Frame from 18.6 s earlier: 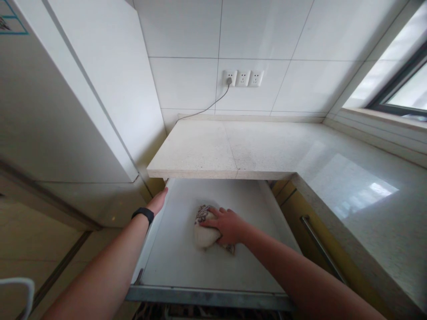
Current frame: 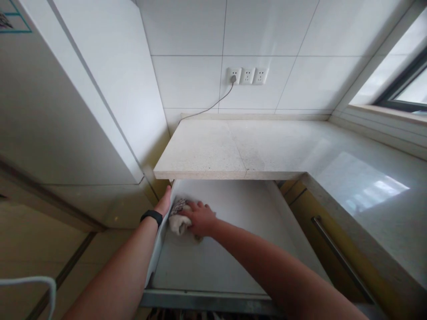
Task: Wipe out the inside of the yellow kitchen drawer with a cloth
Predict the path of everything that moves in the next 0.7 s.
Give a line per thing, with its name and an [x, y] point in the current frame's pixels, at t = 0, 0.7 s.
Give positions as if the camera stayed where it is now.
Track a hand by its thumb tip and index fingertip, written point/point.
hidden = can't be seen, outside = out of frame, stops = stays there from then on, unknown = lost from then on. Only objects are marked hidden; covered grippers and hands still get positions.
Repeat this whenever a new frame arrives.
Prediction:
off-white patterned cloth: [181, 219] [182, 190]
right hand: [187, 230]/[179, 213] [183, 186]/[187, 182]

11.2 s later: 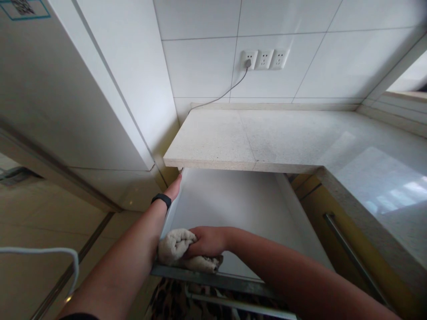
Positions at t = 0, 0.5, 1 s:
off-white patterned cloth: [185, 252] [184, 251] [223, 254]
right hand: [185, 262]/[177, 256] [179, 260]/[174, 254] [224, 267]/[215, 263]

